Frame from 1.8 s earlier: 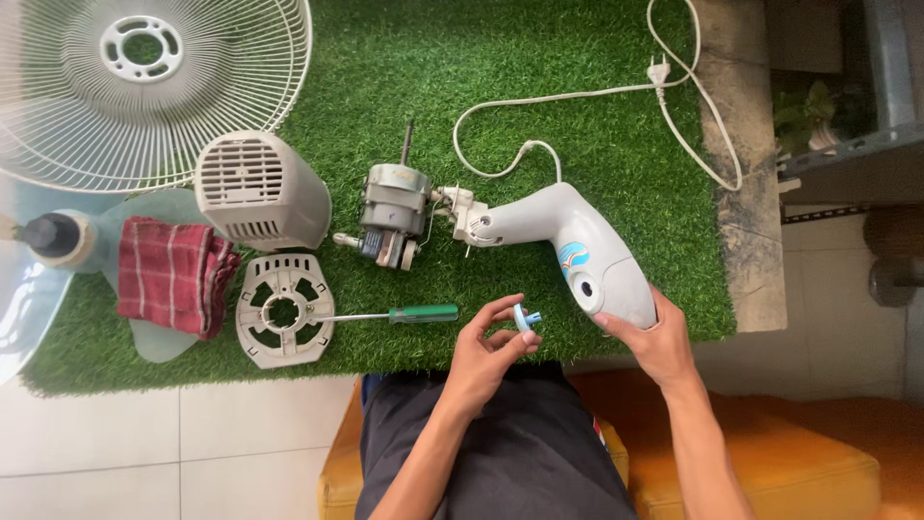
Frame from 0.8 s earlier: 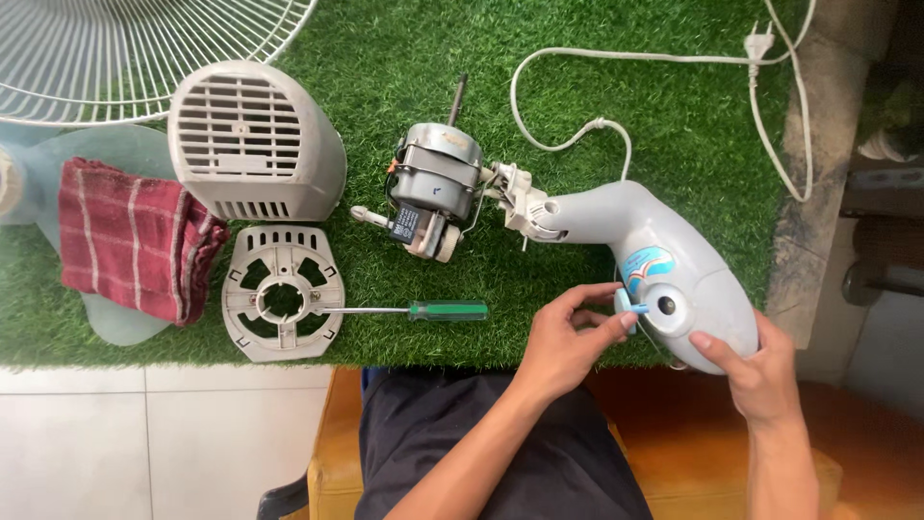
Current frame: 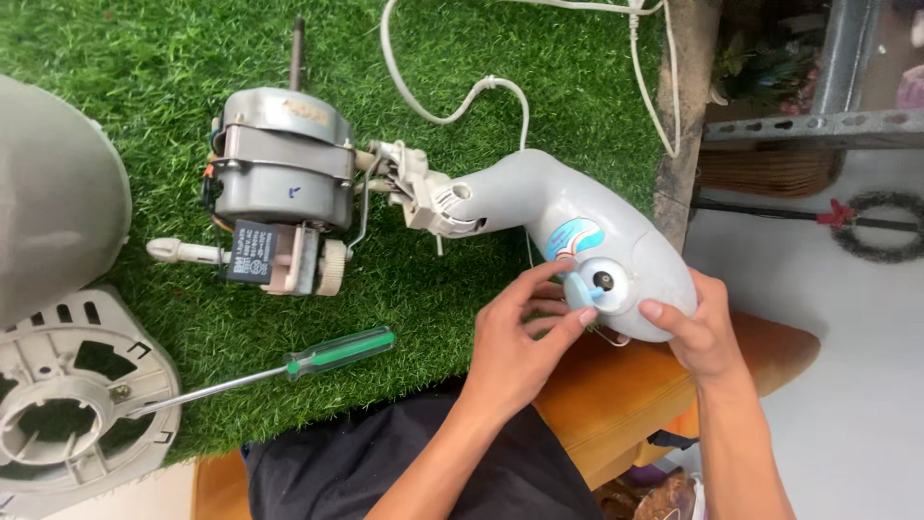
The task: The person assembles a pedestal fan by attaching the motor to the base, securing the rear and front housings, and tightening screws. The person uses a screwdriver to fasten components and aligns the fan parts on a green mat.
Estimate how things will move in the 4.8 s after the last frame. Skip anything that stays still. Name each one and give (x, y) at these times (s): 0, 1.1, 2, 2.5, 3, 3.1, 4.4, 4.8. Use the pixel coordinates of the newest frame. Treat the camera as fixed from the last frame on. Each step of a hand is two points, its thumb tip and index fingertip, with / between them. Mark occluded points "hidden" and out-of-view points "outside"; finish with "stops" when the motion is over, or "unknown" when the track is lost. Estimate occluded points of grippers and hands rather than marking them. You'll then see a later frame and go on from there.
small light-blue control knob: (580, 293) (589, 295) (600, 305) (596, 296) (570, 288) (569, 287) (558, 299) (556, 317)
grey fan base with attached motor: (498, 195) (496, 204) (538, 238) (554, 236) (534, 227) (535, 226) (506, 228) (507, 236)
left hand: (590, 316)/(573, 266) (598, 328)/(589, 274) (598, 333)/(613, 291) (593, 307)/(586, 277) (575, 298)/(585, 272) (574, 298)/(585, 274) (538, 282)/(563, 274) (405, 325)/(391, 288)
right hand: (651, 307)/(634, 268) (653, 311)/(640, 274) (626, 318)/(613, 274) (631, 317)/(618, 274) (620, 320)/(610, 276) (620, 322)/(611, 276) (569, 314)/(606, 264) (563, 311)/(591, 264)

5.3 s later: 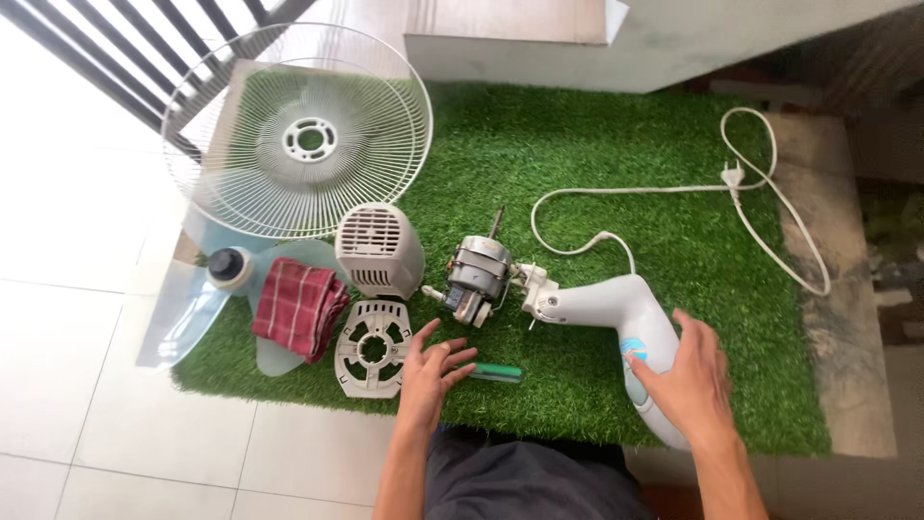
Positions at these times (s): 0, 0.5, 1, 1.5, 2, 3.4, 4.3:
grey fan base with attached motor: (580, 305) (580, 305) (569, 318) (576, 317) (572, 330) (586, 336) (581, 401)
white vented rear motor housing: (378, 250) (378, 250) (378, 250) (378, 250) (378, 250) (368, 256) (438, 363)
left hand: (443, 343)/(434, 323) (421, 388)/(422, 364) (430, 449)/(439, 432) (376, 414)/(386, 394) (338, 292)/(339, 271) (382, 268)/(312, 224) (372, 402)/(404, 347)
right hand: (629, 362)/(677, 317) (513, 339)/(507, 263) (510, 310)/(507, 251) (509, 298)/(503, 277) (499, 319)/(490, 250) (557, 278)/(551, 216) (680, 361)/(632, 247)

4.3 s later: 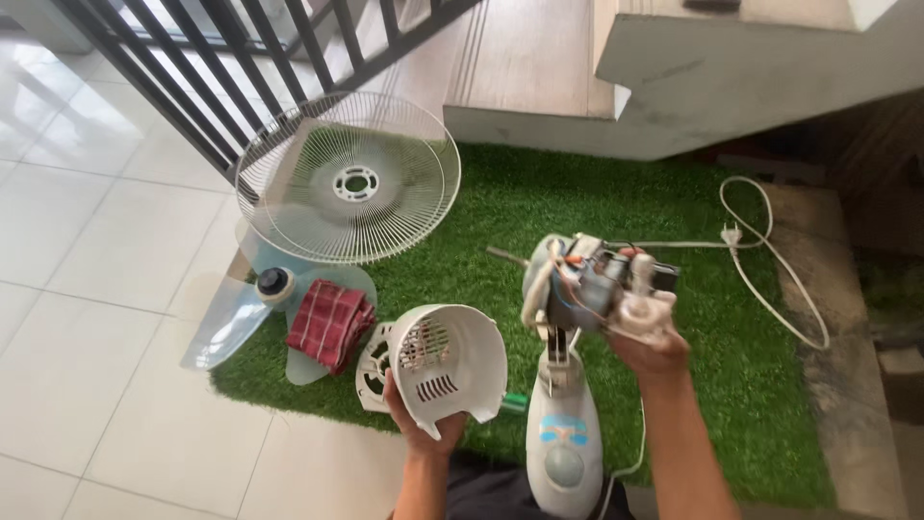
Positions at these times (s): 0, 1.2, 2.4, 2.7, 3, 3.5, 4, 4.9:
grey fan base with attached motor: (560, 368) (606, 378) (599, 351) (593, 356) (591, 356) (587, 360) (582, 367) (579, 364)
white vented rear motor housing: (448, 365) (554, 328) (473, 298) (465, 296) (466, 281) (476, 257) (476, 257) (530, 261)
left hand: (387, 377)/(419, 338) (510, 317)/(556, 287) (417, 306)/(452, 281) (406, 308)/(443, 282) (409, 295)/(439, 272) (418, 260)/(447, 243) (423, 259)/(450, 226) (471, 256)/(507, 223)
right hand: (642, 337)/(609, 250) (631, 334)/(687, 283) (671, 322)/(716, 288) (637, 349)/(676, 303) (631, 330)/(680, 292) (638, 351)/(685, 310) (621, 383)/(662, 329) (597, 373)/(639, 315)

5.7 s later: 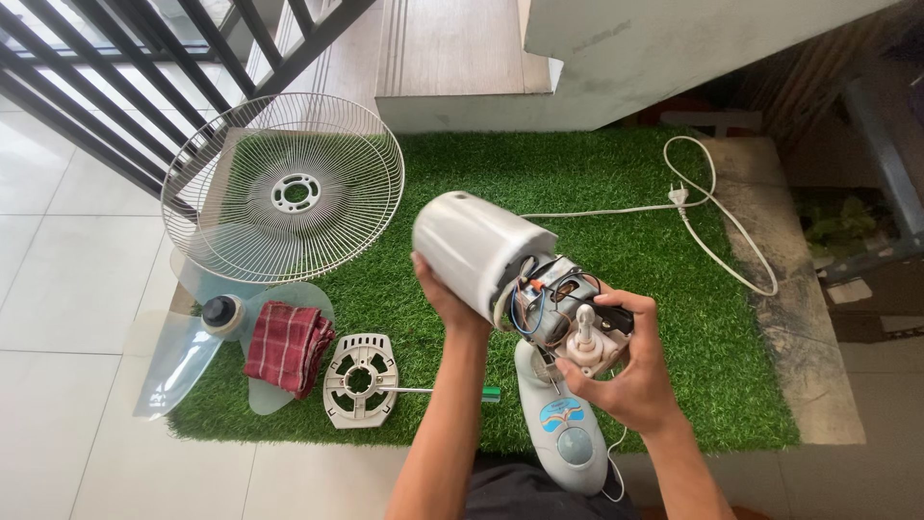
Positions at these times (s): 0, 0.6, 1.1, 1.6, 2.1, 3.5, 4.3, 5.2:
grey fan base with attached motor: (543, 361) (549, 358) (547, 358) (546, 357) (551, 354) (551, 357) (567, 349) (562, 351)
white vented rear motor housing: (479, 253) (422, 277) (424, 278) (426, 279) (428, 336) (411, 357) (503, 414) (521, 445)
left hand: (415, 260)/(443, 225) (367, 311)/(392, 284) (369, 312)/(395, 287) (370, 314)/(396, 290) (385, 317)/(425, 291) (407, 323)/(430, 318) (481, 338)/(524, 338) (497, 364)/(544, 353)
right hand: (561, 368)/(599, 302) (569, 348)/(609, 289) (562, 346)/(608, 288) (575, 346)/(612, 286) (620, 316)/(620, 259) (557, 225)/(518, 234) (645, 272)/(608, 252) (606, 370)/(612, 296)

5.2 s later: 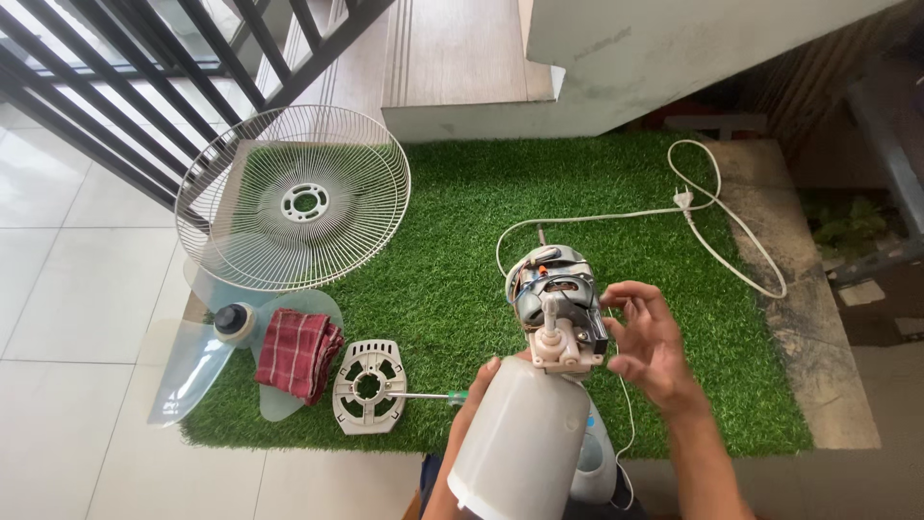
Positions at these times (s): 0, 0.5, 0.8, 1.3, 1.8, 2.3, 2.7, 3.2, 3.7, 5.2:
grey fan base with attached motor: (559, 347) (552, 338) (543, 343) (537, 346) (560, 347) (559, 344) (562, 344) (568, 351) (577, 363) (556, 375)
white vented rear motor housing: (520, 441) (554, 458) (548, 459) (549, 461) (555, 463) (562, 470) (559, 472) (563, 468) (569, 476) (549, 485)
left hand: (495, 361)/(543, 350) (552, 387)/(566, 372) (536, 396)/(570, 396) (545, 398)/(574, 374) (561, 401)/(583, 400) (575, 410)/(587, 363) (574, 411)/(590, 372) (578, 414)/(591, 400) (582, 435)/(601, 428) (567, 436)/(582, 432)
right hand: (602, 364)/(608, 292) (524, 378)/(579, 254) (557, 382)/(581, 248) (516, 381)/(559, 259) (557, 372)/(579, 263) (540, 365)/(605, 262) (537, 360)/(596, 272) (576, 355)/(625, 272) (611, 361)/(633, 285) (617, 291)/(581, 253)

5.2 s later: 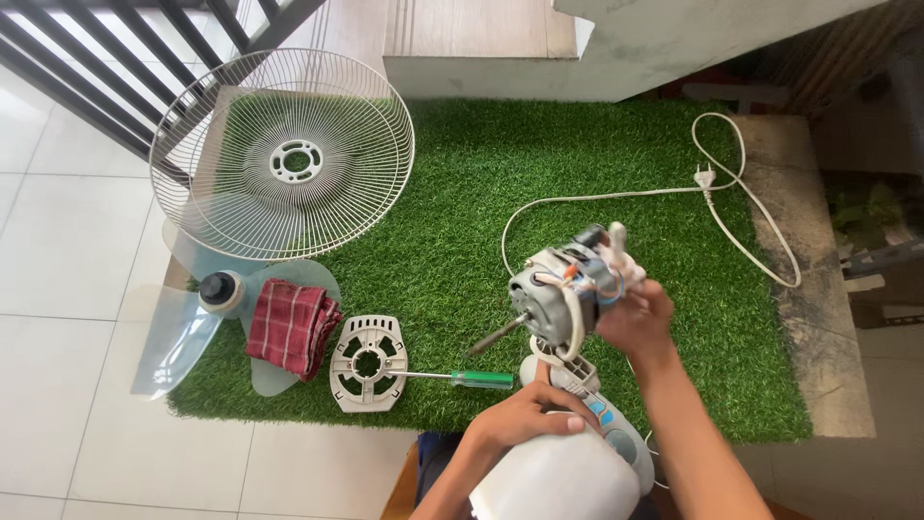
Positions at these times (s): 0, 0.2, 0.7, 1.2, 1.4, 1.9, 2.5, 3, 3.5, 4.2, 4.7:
grey fan base with attached motor: (567, 365) (570, 367) (572, 368) (549, 350) (547, 348) (538, 346) (537, 349) (543, 356) (546, 358) (536, 371) (550, 364)
white vented rear motor housing: (556, 477) (558, 475) (556, 471) (512, 458) (515, 457) (515, 454) (394, 373) (385, 208) (461, 218) (470, 237) (491, 229)
left hand: (577, 427)/(590, 422) (585, 428)/(599, 431) (580, 420)/(594, 430) (529, 396)/(548, 401) (525, 393)/(548, 399) (517, 384)/(540, 398) (320, 330)/(372, 301) (309, 234)/(332, 191) (381, 219)/(414, 198) (401, 219)/(441, 190) (421, 210)/(467, 184)
right hand: (640, 281)/(600, 237) (592, 260)/(546, 240) (555, 258)/(521, 257) (549, 218)/(495, 205) (548, 218)/(494, 206) (540, 214)/(488, 209) (539, 212)/(487, 215) (547, 225)/(493, 232) (556, 236)/(504, 246) (540, 270)/(506, 254) (587, 311)/(569, 261)

